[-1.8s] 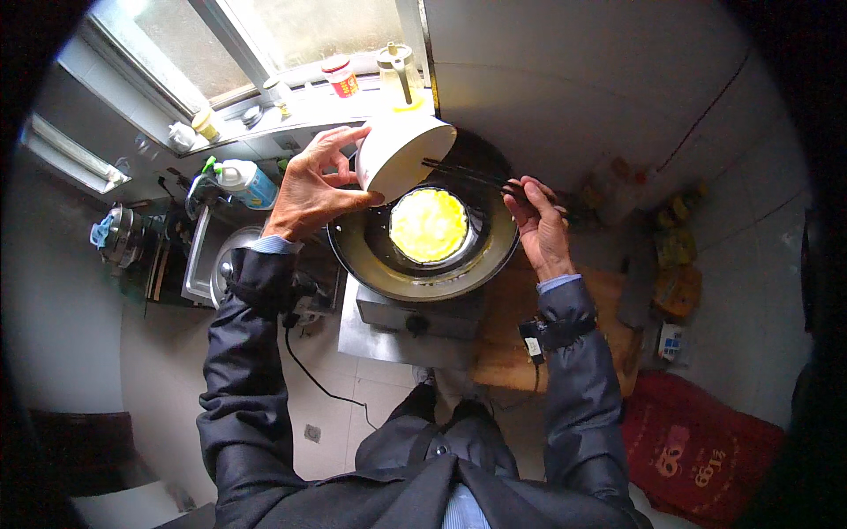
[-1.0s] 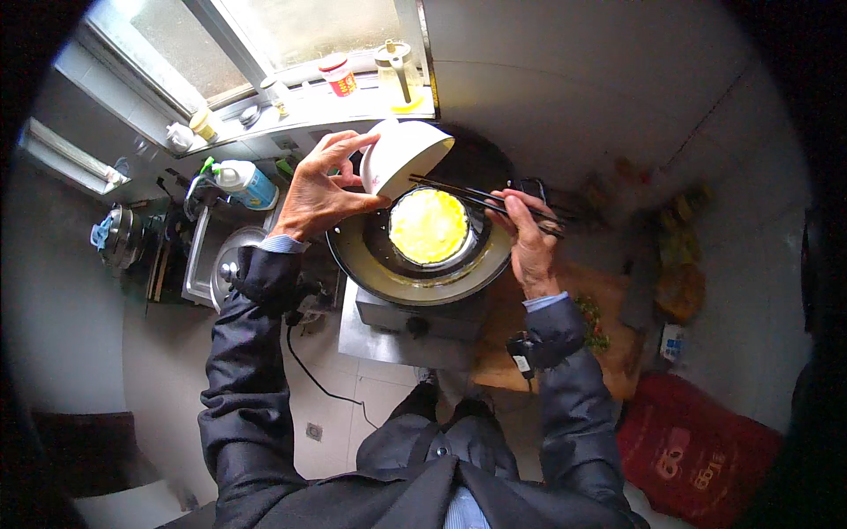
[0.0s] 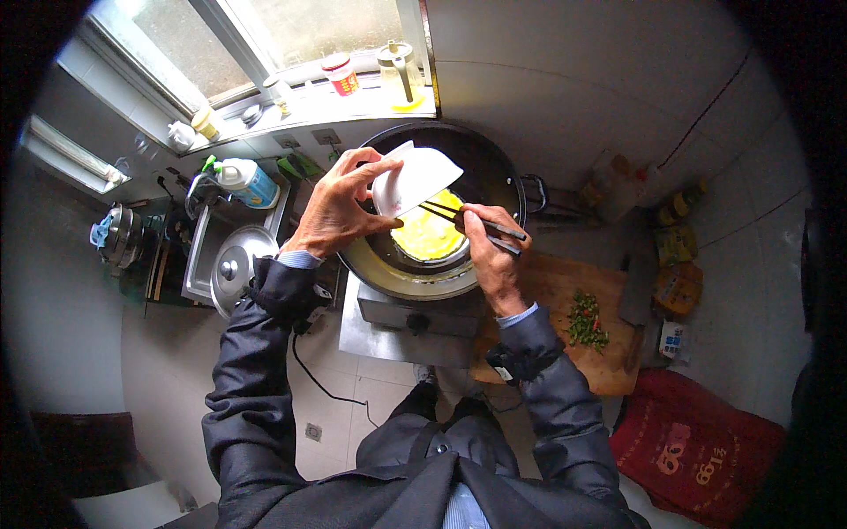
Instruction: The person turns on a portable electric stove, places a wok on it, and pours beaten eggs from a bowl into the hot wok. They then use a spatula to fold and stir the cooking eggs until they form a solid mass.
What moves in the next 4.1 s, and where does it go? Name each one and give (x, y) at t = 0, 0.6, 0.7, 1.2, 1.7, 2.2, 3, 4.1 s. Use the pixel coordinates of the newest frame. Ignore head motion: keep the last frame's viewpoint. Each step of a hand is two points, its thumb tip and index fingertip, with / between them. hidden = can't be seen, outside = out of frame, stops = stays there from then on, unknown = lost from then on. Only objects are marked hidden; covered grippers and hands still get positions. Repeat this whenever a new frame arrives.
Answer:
white bowl: (413, 179) (349, 176) (342, 172) (431, 195) (579, 289) (584, 241) (579, 237) (586, 235)
pair of black chopsticks: (474, 225) (492, 214) (483, 220) (551, 227) (606, 319) (605, 257) (593, 243) (595, 238)
left hand: (395, 225)/(401, 164) (332, 200)/(312, 164) (319, 195)/(306, 170) (382, 220)/(387, 198) (543, 298)/(546, 289) (555, 255)/(555, 257) (550, 260)/(549, 251) (424, 370)/(432, 371)
right hand: (470, 216)/(467, 209) (488, 209)/(483, 207) (486, 213)/(482, 209) (612, 249)/(593, 232) (628, 325)/(623, 318) (616, 264)/(608, 261) (609, 248)/(602, 246) (629, 269)/(616, 271)

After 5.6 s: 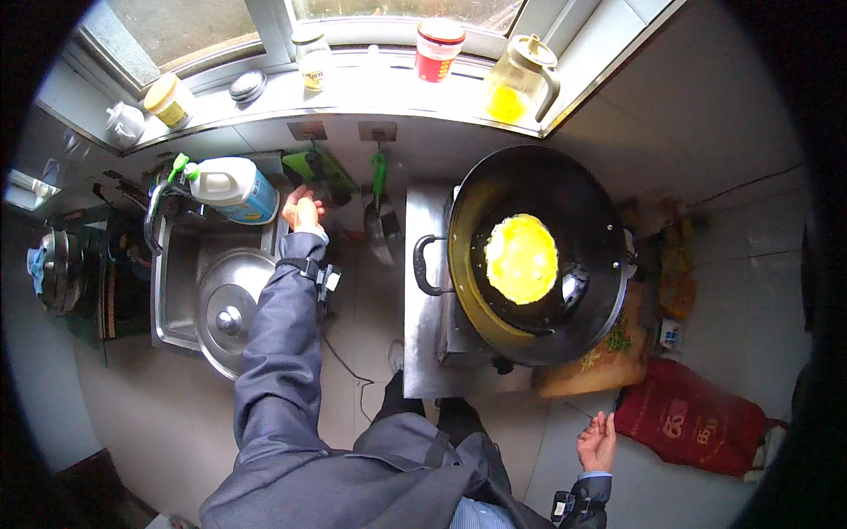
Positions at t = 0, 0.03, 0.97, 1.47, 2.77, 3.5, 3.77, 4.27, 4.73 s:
green-handled metal skimmer: (381, 209) (381, 209) (382, 206) (381, 214) (297, 303) (304, 277) (310, 274) (317, 272) (349, 233)
metal spatula: hidden hidden hidden hidden (375, 210) (395, 211) (393, 214) (390, 218) (372, 307)
left hand: (312, 194)/(308, 186) (309, 195)/(306, 187) (387, 181)/(373, 171) (381, 185)/(370, 174) (311, 284)/(292, 272) (318, 284)/(305, 267) (323, 274)/(310, 256) (330, 258)/(317, 241) (375, 205)/(365, 188)
right hand: (614, 414)/(604, 415) (613, 414)/(603, 415) (612, 420)/(601, 421) (607, 427)/(596, 427) (386, 216)/(392, 208) (395, 188)/(398, 193) (391, 194)/(398, 202) (388, 198)/(396, 208) (376, 297)/(380, 308)

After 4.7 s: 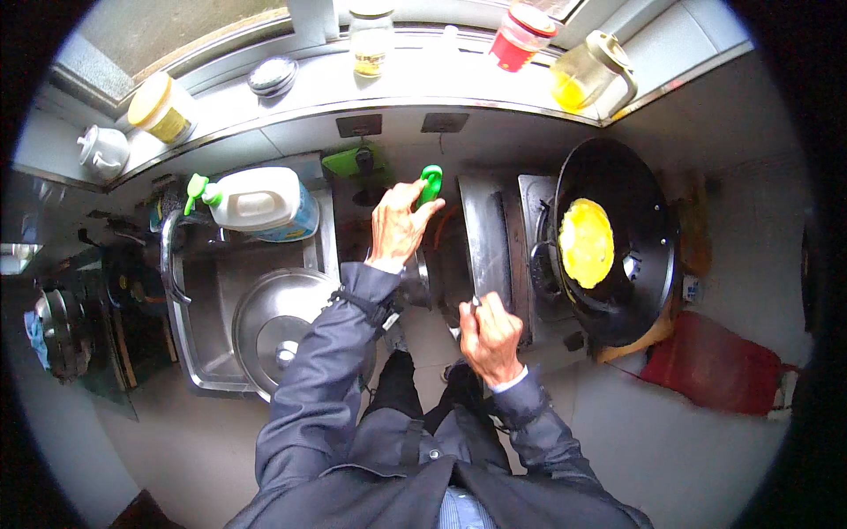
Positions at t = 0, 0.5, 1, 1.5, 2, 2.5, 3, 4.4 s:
green-handled metal skimmer: (420, 238) (430, 217) (429, 201) (491, 207) stops
metal spatula: (467, 317) (516, 392) (610, 434) (694, 387) (722, 278) (671, 276) (704, 254) (713, 213)
left hand: (441, 204)/(424, 185) (439, 177)/(423, 169) (425, 169)/(407, 154) (429, 220)/(430, 215) (452, 279)/(467, 272) (455, 298)/(464, 289) (474, 276)/(484, 268) (475, 257)/(473, 246)
right hand: (467, 305)/(475, 316) (516, 381)/(520, 387) (627, 438)/(618, 437) (713, 418)/(697, 408) (713, 343)/(712, 325) (695, 302)/(691, 302) (694, 291)/(694, 309) (697, 229)/(683, 235)

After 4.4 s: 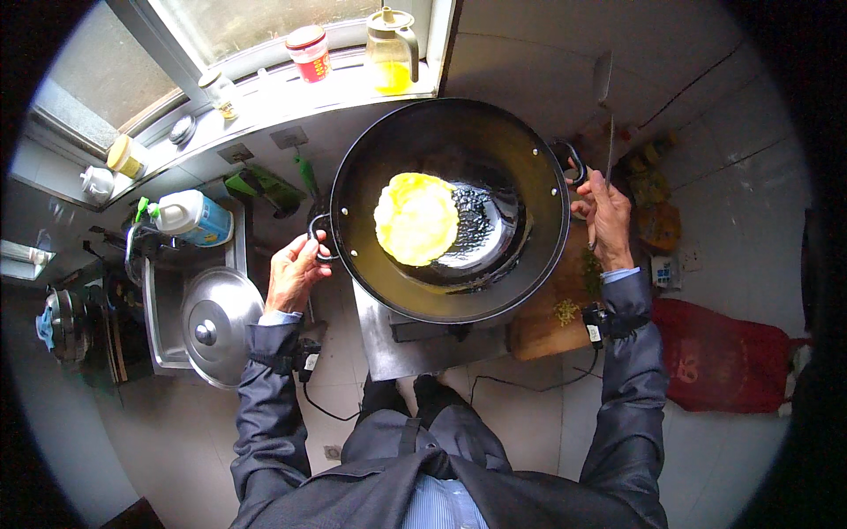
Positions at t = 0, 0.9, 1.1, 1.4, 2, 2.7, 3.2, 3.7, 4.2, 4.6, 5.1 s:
metal spatula: (610, 145) (596, 180) (597, 181) (598, 172) (600, 161) (606, 164) (603, 157) (596, 165) (593, 169) (611, 180) (532, 198)
yellow omelette: (416, 218) (458, 212) (476, 216) (469, 219) (444, 219) (443, 221) (434, 205) stops
left hand: (312, 241)/(322, 234) (325, 209)/(334, 196) (319, 209)/(328, 199) (315, 219)/(324, 209) (313, 224)/(321, 215) (311, 214)/(325, 211) (311, 221)/(324, 219) (317, 221)/(327, 215) (316, 223)/(327, 214) (316, 220)/(328, 214) (311, 226)/(328, 222)
right hand: (596, 173)/(579, 187) (586, 201)/(572, 213) (586, 199)/(571, 211) (588, 192)/(573, 205) (589, 186)/(574, 197) (594, 186)/(578, 197) (592, 182)/(576, 193) (586, 190)/(572, 201) (584, 197)/(571, 211) (610, 213)/(594, 233) (572, 223)/(573, 214)

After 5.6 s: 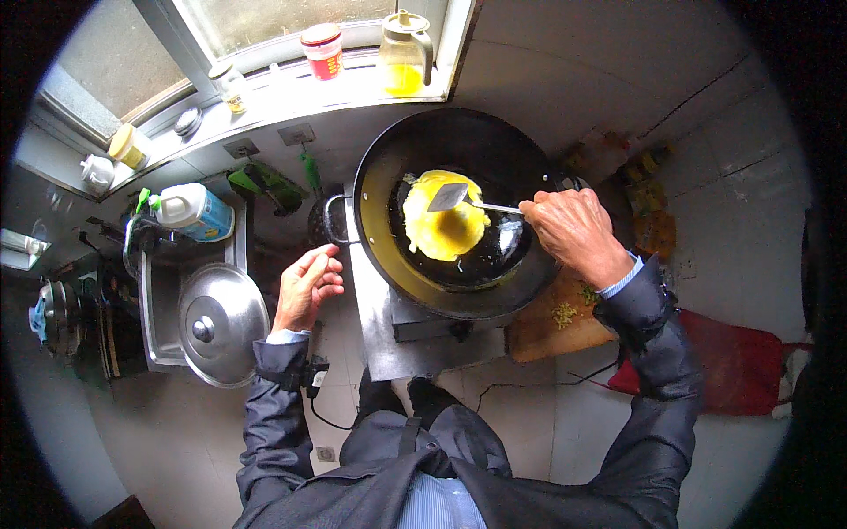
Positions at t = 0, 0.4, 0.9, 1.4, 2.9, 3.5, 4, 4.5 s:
metal spatula: (502, 208) (488, 209) (474, 202) (473, 201) (473, 198) (468, 195) (468, 195) (480, 199)
yellow omelette: (445, 216) (445, 216) (431, 209) (431, 209) (429, 207) stops
left hand: (322, 256)/(332, 247) (321, 285)/(329, 274) (316, 288)/(324, 277) unknown
right hand: (538, 213)/(538, 215) (518, 210)/(527, 217) (508, 204)/(508, 206) (507, 205)/(507, 206) (503, 201)/(506, 200) (499, 202)/(502, 200) (499, 203)/(501, 199) (514, 207)/(515, 202)

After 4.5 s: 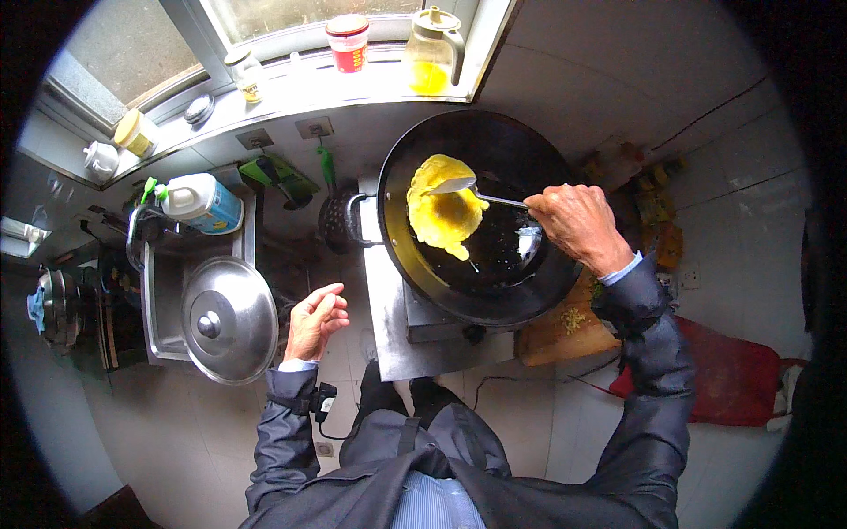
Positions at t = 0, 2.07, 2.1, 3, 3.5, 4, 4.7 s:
metal spatula: (503, 201) (557, 245) (559, 245) (521, 218) (524, 241) (553, 261) (570, 253)
yellow omelette: (445, 204) (466, 217) (466, 217) stops
right hand: (537, 210)/(537, 205) (592, 253)/(589, 251) (595, 254)/(592, 253) (554, 228)/(551, 227) (560, 251)/(558, 252) (584, 269)/(582, 269) (601, 267)/(600, 259)

